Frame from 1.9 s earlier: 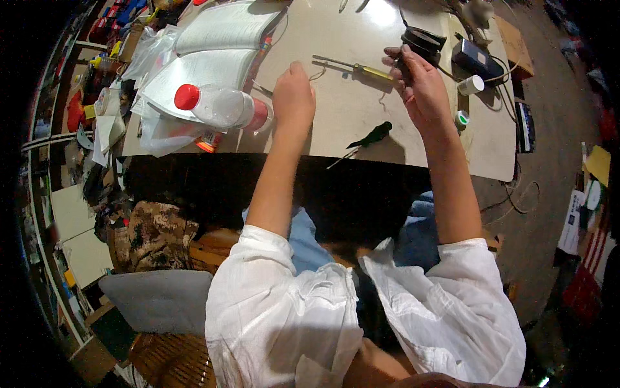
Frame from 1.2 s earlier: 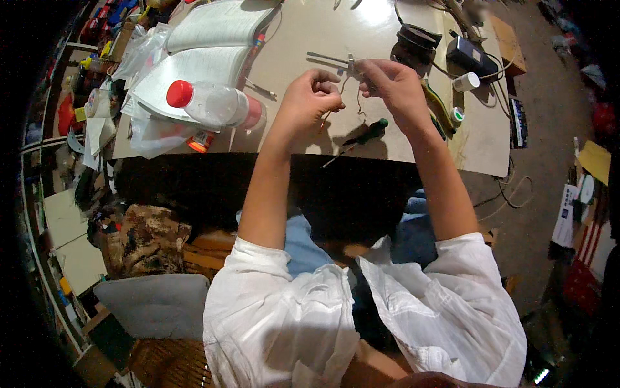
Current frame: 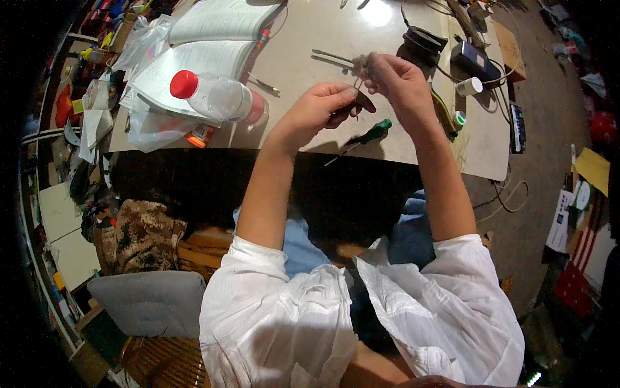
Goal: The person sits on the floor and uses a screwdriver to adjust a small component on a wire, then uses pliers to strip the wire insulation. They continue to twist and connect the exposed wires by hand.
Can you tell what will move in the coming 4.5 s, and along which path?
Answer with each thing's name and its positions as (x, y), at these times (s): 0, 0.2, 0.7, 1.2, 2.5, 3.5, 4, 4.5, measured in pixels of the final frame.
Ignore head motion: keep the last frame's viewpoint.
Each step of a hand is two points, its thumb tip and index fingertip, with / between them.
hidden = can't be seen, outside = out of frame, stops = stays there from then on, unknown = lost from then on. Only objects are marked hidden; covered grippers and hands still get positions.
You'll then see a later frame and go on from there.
orange-white twisted wire with small connector: (359, 85) (355, 87) (361, 102) (357, 86) (350, 85) (372, 111) (359, 92) (358, 64)
orange-white twisted wire piece: (353, 87) (347, 86) (355, 107) (352, 89) (345, 85) (357, 124) (355, 97) (349, 65)
left hand: (356, 90)/(367, 107) (351, 89)/(360, 105) (356, 101)/(366, 123) (354, 88)/(366, 97) (344, 92)/(341, 93) (338, 130)/(374, 127) (354, 107)/(362, 107) (333, 81)/(349, 64)
right hand: (374, 58)/(361, 66) (365, 66)/(355, 68) (378, 87)/(365, 80) (367, 71)/(372, 78) (354, 68)/(355, 78) (409, 63)/(391, 75) (370, 74)/(374, 79) (388, 55)/(380, 62)

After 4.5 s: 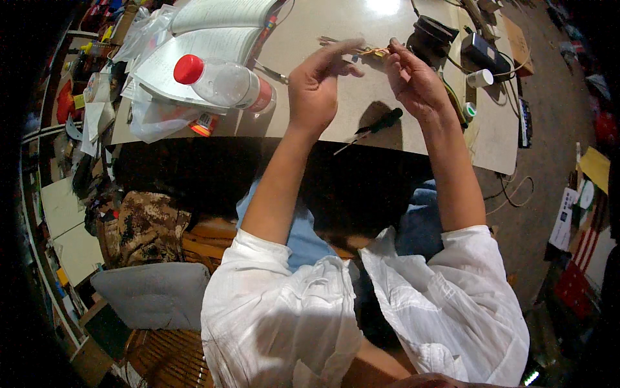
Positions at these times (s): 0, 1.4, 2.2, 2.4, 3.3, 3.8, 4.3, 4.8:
orange-white twisted wire piece: (360, 51) (352, 52) (363, 52) (365, 57) (357, 63) (359, 62) (358, 57) (359, 69)
left hand: (342, 68)/(360, 51) (328, 58)/(326, 45) (322, 48)/(365, 59) (333, 55)/(368, 69) (341, 69)/(362, 83) (332, 69)/(359, 80) (340, 64)/(363, 74) (345, 82)/(350, 69)
right hand: (398, 43)/(390, 50) (392, 40)/(387, 48) (419, 42)/(412, 41) (422, 45)/(414, 43) (398, 47)/(396, 18) (398, 52)/(400, 18) (395, 43)/(418, 17) (387, 60)/(387, 59)

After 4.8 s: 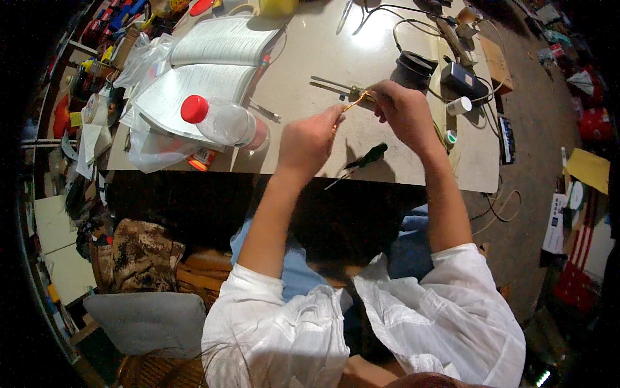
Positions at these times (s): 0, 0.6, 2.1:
orange-white twisted wire with small connector: (356, 102) (336, 75) (363, 94)
orange-white twisted wire piece: (349, 107) (330, 83) hidden
left hand: (336, 120)/(341, 107) (320, 95)/(333, 104) (334, 138)/(345, 131)
right hand: (374, 98)/(374, 96) (383, 83)/(377, 72) (381, 102)/(382, 80)

